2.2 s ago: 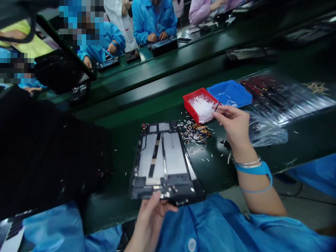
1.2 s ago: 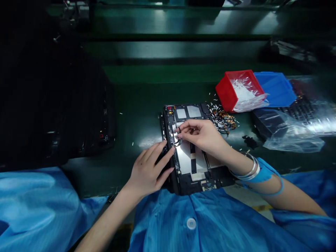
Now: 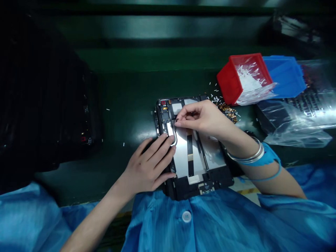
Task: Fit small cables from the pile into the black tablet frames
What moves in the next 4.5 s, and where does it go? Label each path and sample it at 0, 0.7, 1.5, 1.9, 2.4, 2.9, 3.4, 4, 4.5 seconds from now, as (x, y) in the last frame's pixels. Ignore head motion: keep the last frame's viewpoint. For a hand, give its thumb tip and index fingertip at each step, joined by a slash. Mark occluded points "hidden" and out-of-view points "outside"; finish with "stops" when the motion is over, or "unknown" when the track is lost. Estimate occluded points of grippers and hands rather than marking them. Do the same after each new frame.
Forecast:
black tablet frame: (191, 147) (191, 147) (191, 147) (191, 147) (191, 147) (178, 138) (137, 42) (88, 36) (88, 36)
small black flex cable: (175, 135) (175, 134) (174, 131) (174, 131) (177, 137) (202, 106) outside hidden hidden
small black flex cable: hidden hidden hidden hidden hidden hidden (233, 110) (247, 107) (220, 118)
right hand: (172, 124)/(178, 125) (175, 127)/(181, 127) (173, 124)/(177, 126) (174, 123)/(176, 126) (219, 132)/(219, 125) (243, 132)/(226, 126) (236, 113)/(231, 115) (248, 110)/(244, 112) (227, 115)/(227, 116)

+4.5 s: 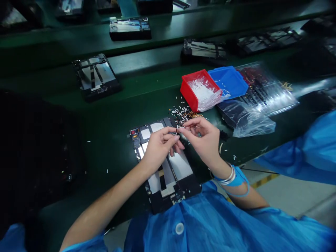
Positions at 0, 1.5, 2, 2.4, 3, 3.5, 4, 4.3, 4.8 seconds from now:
small black flex cable: (176, 131) (173, 130) (168, 127) (170, 129) (156, 146) (142, 162) stops
left hand: (185, 135)/(181, 133) (170, 133)/(178, 128) (168, 130)/(173, 112) (167, 133)/(174, 111) (119, 153)/(118, 133) (130, 187)/(138, 173) (131, 187)/(141, 172) (129, 185)/(140, 171) (129, 184)/(140, 172)
right hand: (180, 128)/(181, 128) (189, 114)/(184, 117) (171, 128)/(168, 131) (192, 110)/(188, 111) (155, 144)/(153, 142) (140, 157)/(139, 151) (141, 156)/(140, 155) (142, 155)/(142, 157) (144, 152)/(144, 152)

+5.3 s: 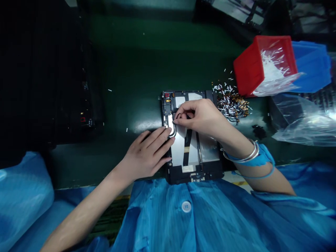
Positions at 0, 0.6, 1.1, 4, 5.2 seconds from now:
black tablet frame: (239, 9) (239, 9) (239, 9) (205, 2) (179, 125)
small black flex cable: (174, 128) (175, 129) (175, 127) outside hidden
left hand: (169, 155)/(174, 139) (163, 152)/(166, 141) (169, 154)/(174, 138) outside (169, 146)/(151, 124)
right hand: (177, 120)/(177, 121) (176, 120)/(178, 121) (177, 120)/(177, 121) (221, 123)/(213, 124) (210, 136)/(204, 121)

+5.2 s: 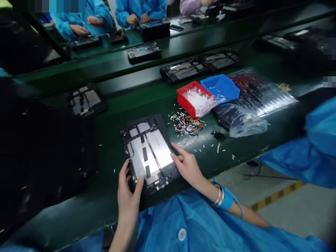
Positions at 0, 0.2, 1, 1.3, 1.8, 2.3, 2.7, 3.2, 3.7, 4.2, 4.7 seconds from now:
black tablet frame: (150, 154) (151, 161) (157, 158) stops
small black flex cable: hidden hidden hidden hidden hidden hidden (186, 143) (171, 143) (166, 139) (164, 133) (147, 143)
left hand: (140, 173)/(128, 160) (135, 173)/(119, 160) (133, 124)/(136, 125) (132, 121)/(136, 124) (179, 141)/(180, 149) (176, 145)/(176, 147) (173, 140)/(176, 140) (175, 145)/(179, 150) (173, 141)/(174, 147) (168, 138)/(173, 140) (137, 152)/(144, 151)
right hand: (173, 154)/(170, 144) (174, 156)/(170, 148) (201, 149)/(201, 150) (204, 152)/(205, 156) (186, 144)/(186, 149) (198, 152)/(197, 152) (190, 142)/(192, 149) (177, 143)/(174, 145) (174, 139)/(170, 142) (195, 106)/(190, 105) (156, 140)/(153, 142)

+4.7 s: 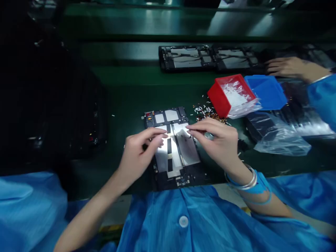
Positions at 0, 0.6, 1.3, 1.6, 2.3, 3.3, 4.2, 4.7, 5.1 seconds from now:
black tablet frame: (174, 148) (174, 148) (174, 148) (174, 148) (174, 148) (174, 148) (139, 77) (98, 60) (74, 50)
black tablet frame: (186, 58) (186, 58) (186, 58) (186, 58) (186, 58) (186, 58) (186, 58) (186, 58) (143, 57)
small black flex cable: (184, 131) (150, 143) (152, 140) (152, 140) (152, 138) (153, 137) (138, 55) hidden hidden
left hand: (164, 136)/(169, 137) (140, 163)/(150, 151) (149, 162)/(156, 148) (153, 163)/(156, 148) (154, 162)/(159, 148) (152, 165)/(157, 148) (136, 91)/(138, 83) unknown
right hand: (187, 130)/(183, 131) (153, 136)/(152, 132) (155, 132)/(156, 133) (156, 132)/(157, 133) (156, 132)/(157, 133) (174, 123)/(175, 118) (195, 138)/(188, 128) (207, 134)/(192, 134) (201, 136)/(189, 137)

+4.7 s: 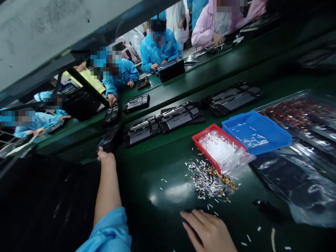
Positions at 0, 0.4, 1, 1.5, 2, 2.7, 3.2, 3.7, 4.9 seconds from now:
black tablet frame: (112, 147) (101, 143) (101, 143) (101, 143) (101, 143) (101, 143) (101, 143) (101, 143) hidden
black tablet frame: (142, 131) (140, 130) (147, 116) (173, 116) (167, 127) (156, 209) (152, 215) (154, 209) (159, 246)
black tablet frame: (181, 116) (181, 116) (181, 116) (175, 126) (172, 140) (159, 230) (156, 234) (156, 229) hidden
right hand: (192, 218)/(180, 217) (190, 219)/(180, 220) (183, 230)/(182, 233) (173, 234)/(182, 233) (181, 233)/(183, 232) (173, 207)/(176, 180) (163, 201)/(167, 176) (165, 185)/(169, 167) (233, 224)/(232, 226)

